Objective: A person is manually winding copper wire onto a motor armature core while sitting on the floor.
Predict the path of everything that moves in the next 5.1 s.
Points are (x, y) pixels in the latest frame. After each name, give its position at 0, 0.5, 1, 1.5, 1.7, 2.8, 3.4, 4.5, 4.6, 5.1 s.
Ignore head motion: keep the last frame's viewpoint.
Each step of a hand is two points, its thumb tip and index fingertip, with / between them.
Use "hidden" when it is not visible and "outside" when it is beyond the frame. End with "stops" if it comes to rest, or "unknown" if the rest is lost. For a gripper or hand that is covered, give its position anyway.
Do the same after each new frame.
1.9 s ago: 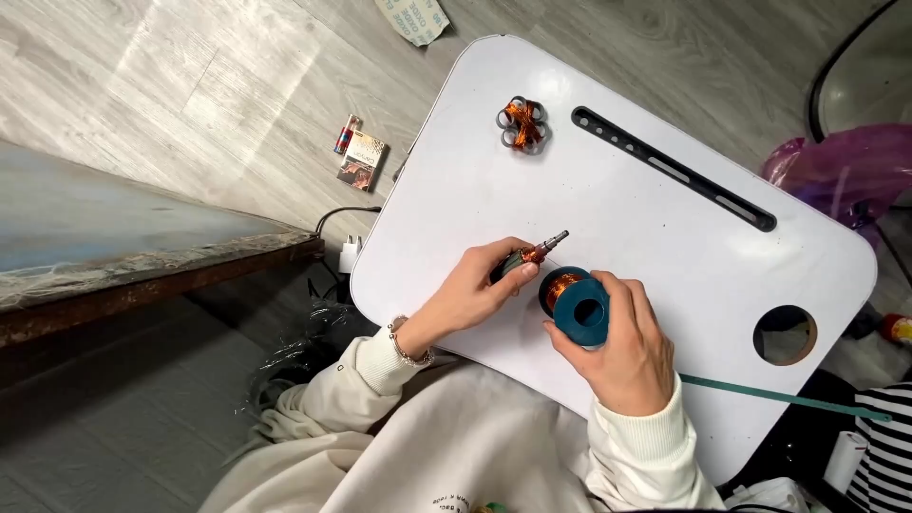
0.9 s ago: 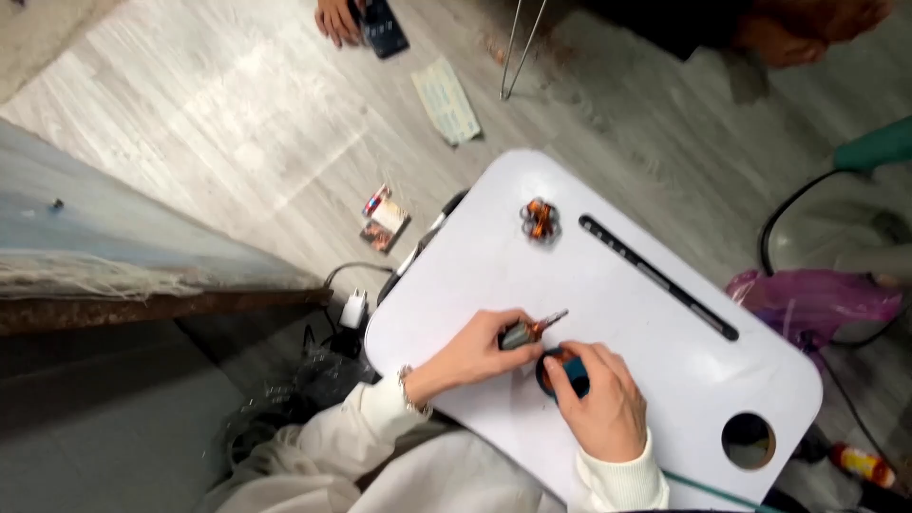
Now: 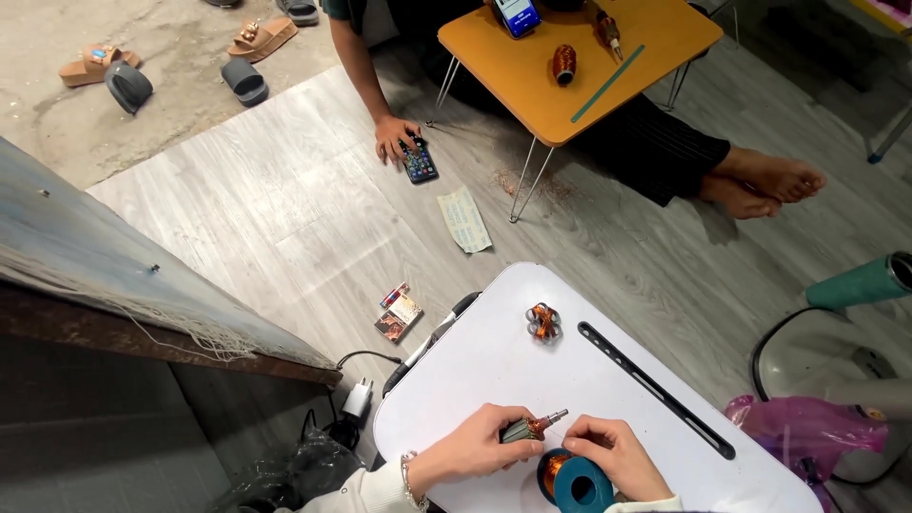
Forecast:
motor armature with metal shaft: (523, 430) (521, 429) (518, 417) (520, 414) (520, 416) (517, 409) (519, 405) (519, 411) stops
teal spool of copper wire: (574, 480) (574, 480) (574, 480) (572, 470) (572, 471) (569, 466) (569, 460) (571, 453) stops
left hand: (541, 448)/(540, 446) (540, 444)/(540, 442) (533, 428)/(535, 430) (537, 424)/(535, 409) (539, 439)/(533, 412) (532, 424)/(533, 400) (536, 416)/(537, 400) (535, 426)/(539, 400) stops
right hand: (566, 442)/(565, 452) (587, 453)/(585, 465) (586, 492)/(575, 441) (565, 506)/(577, 443) (563, 501)/(586, 449) (552, 512)/(585, 434) (546, 488)/(601, 432) (568, 496)/(579, 431) (564, 488)/(584, 431) (553, 467)/(604, 441)

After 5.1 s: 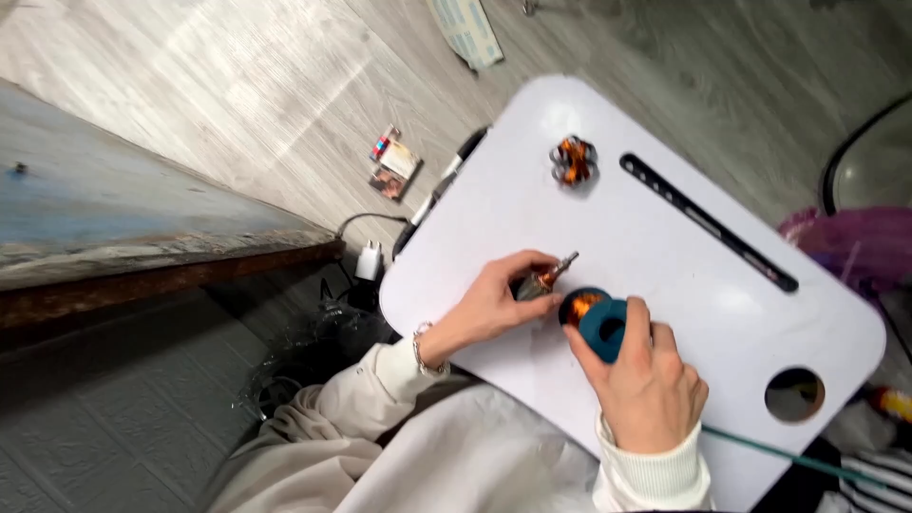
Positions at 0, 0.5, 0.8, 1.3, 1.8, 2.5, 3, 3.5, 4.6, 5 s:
motor armature with metal shaft: (536, 285) (533, 285) (540, 286) (535, 282) (537, 283) (531, 276) (526, 269) (531, 268) (522, 275) (523, 281)
left hand: (555, 303)/(558, 272) (558, 298)/(562, 260) (560, 297)/(566, 264) (554, 300)/(557, 265) (552, 300)/(561, 258) (548, 290)/(547, 247) (545, 273)/(551, 259) (546, 272)/(550, 247) (547, 281)/(545, 259) (543, 265)/(552, 258)
right hand: (573, 336)/(634, 307) (581, 347)/(607, 297) (565, 326)/(635, 301) (574, 359)/(608, 285) (573, 337)/(623, 290) (577, 350)/(604, 290) (574, 348)/(602, 288) (571, 331)/(627, 287) (559, 343)/(623, 291) (570, 344)/(610, 292)

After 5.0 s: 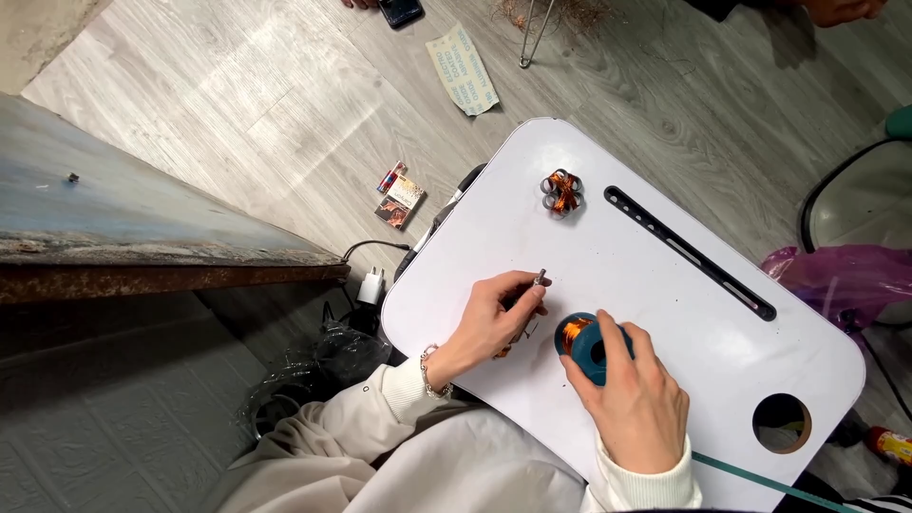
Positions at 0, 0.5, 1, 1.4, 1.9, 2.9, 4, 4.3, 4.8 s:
motor armature with metal shaft: (522, 305) (517, 304) (514, 307) (519, 323) (513, 316) (514, 330) stops
left hand: (540, 290)/(549, 284) (542, 297)/(548, 291) (543, 304)/(539, 292) (542, 315)/(537, 304) (538, 304)/(546, 299) (547, 324)/(528, 322) (549, 319)/(537, 321) (545, 315)/(540, 318) (542, 312)/(537, 318)
right hand: (567, 368)/(605, 318) (570, 360)/(620, 324) (588, 392)/(589, 329) (571, 361)/(616, 325) (568, 369)/(615, 309) (571, 346)/(626, 338) (583, 363)/(620, 322) (571, 351)/(618, 329) (584, 385)/(584, 319)

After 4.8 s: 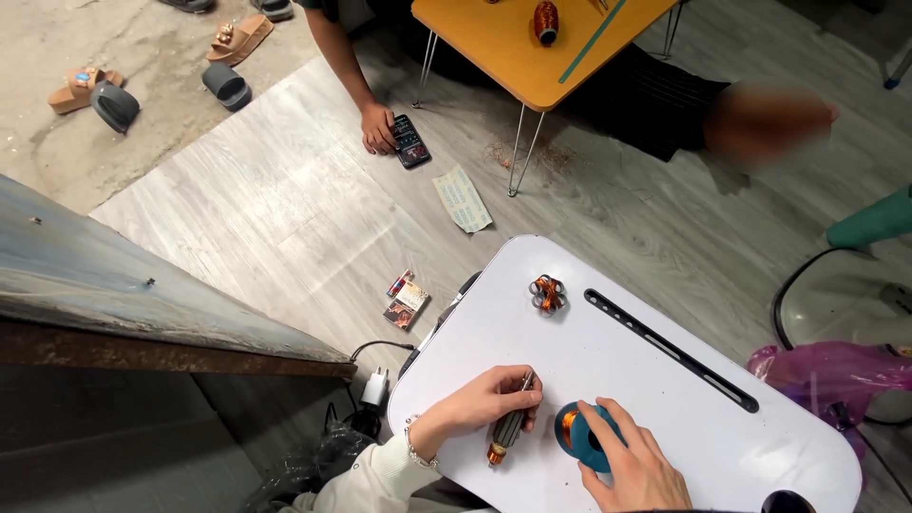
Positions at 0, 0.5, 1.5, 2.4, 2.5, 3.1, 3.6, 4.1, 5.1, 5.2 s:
motor armature with metal shaft: (510, 420) (523, 421) (525, 407) (525, 401) (526, 400) (524, 390) (522, 381) stops
left hand: (538, 398)/(534, 404) (540, 397)/(538, 404) (537, 424)/(554, 379) (540, 419)/(549, 378) (539, 416)/(549, 377) (537, 404)/(542, 373) (539, 396)/(542, 367) (543, 395)/(542, 359) (546, 396)/(547, 377) (542, 386)/(550, 377)
right hand: (591, 479)/(582, 408) (560, 442)/(604, 410) (558, 440)/(587, 391) (552, 440)/(608, 405) (552, 435)/(614, 406) (557, 438)/(615, 406) (571, 454)/(602, 399) (559, 456)/(603, 415) (551, 461)/(596, 413) (552, 468)/(585, 404)

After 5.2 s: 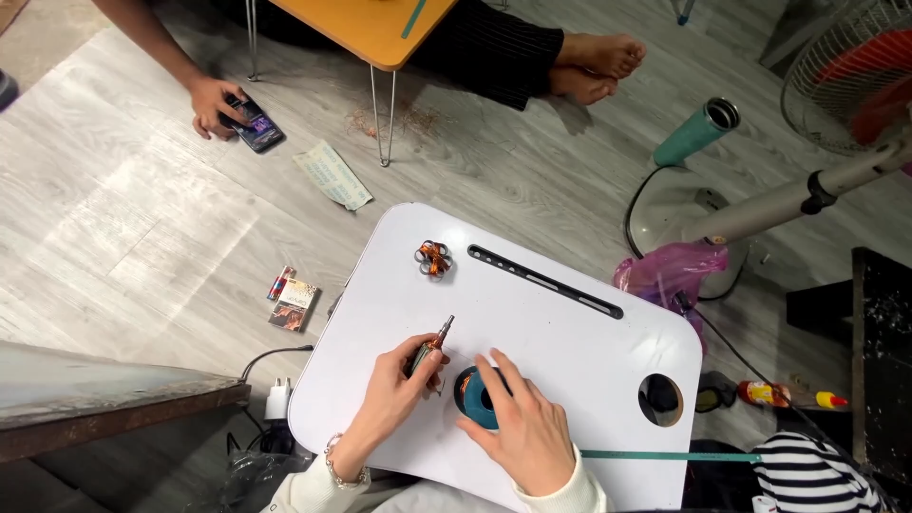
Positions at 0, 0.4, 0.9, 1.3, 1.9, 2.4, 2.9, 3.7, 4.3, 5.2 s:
teal spool of copper wire: (483, 395) (483, 390) (481, 390) (479, 394) (472, 386) (473, 386) stops
left hand: (439, 355)/(446, 343) (449, 372)/(443, 346) (438, 368)/(436, 357) (428, 359)/(440, 355) (428, 363)/(442, 349) (432, 365)/(435, 347) (437, 372)/(434, 342) (422, 357)/(425, 347) (432, 372)/(424, 340) (442, 375)/(435, 342)
right hand: (465, 427)/(483, 359) (465, 416)/(487, 356) (478, 428)/(472, 360) (483, 436)/(481, 361) (465, 412)/(482, 356) (465, 418)/(486, 355) (467, 416)/(468, 351) (447, 411)/(482, 341) (455, 407)/(486, 348) (457, 410)/(491, 354)

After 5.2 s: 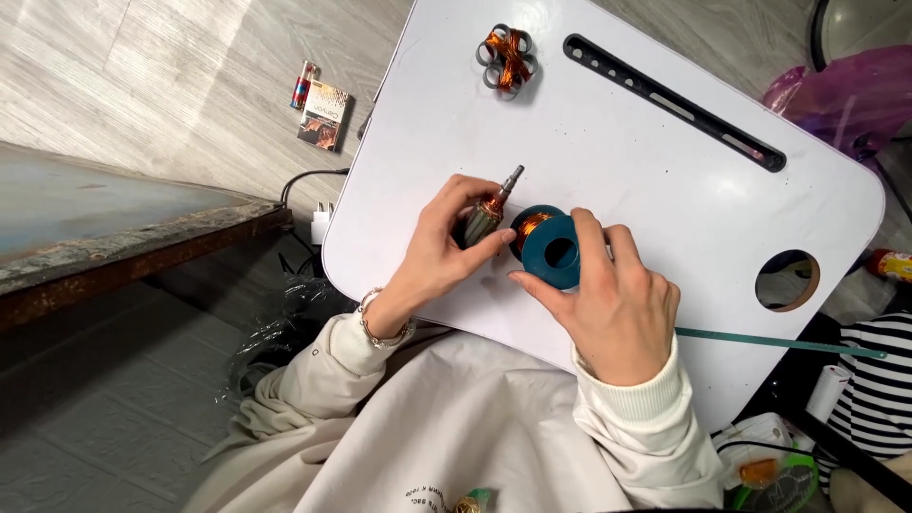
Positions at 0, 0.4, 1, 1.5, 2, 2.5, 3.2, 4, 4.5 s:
teal spool of copper wire: (553, 247) (553, 251) (553, 251) (550, 250) (543, 250) (546, 251) (544, 250) (537, 255) (532, 252)
left hand: (508, 235)/(504, 192) (502, 229)/(509, 202) (503, 241)/(483, 219) (505, 236)/(486, 193) (497, 210)/(508, 202) (493, 216)/(510, 193) (499, 232)/(495, 184) (485, 220)/(495, 189) (489, 227)/(496, 194)
right hand: (521, 278)/(579, 216) (528, 284)/(579, 219) (539, 289)/(574, 212) (550, 296)/(571, 210) (517, 283)/(581, 210) (528, 278)/(574, 215) (523, 277)/(574, 215) (520, 297)/(533, 208) (528, 289)/(530, 218)

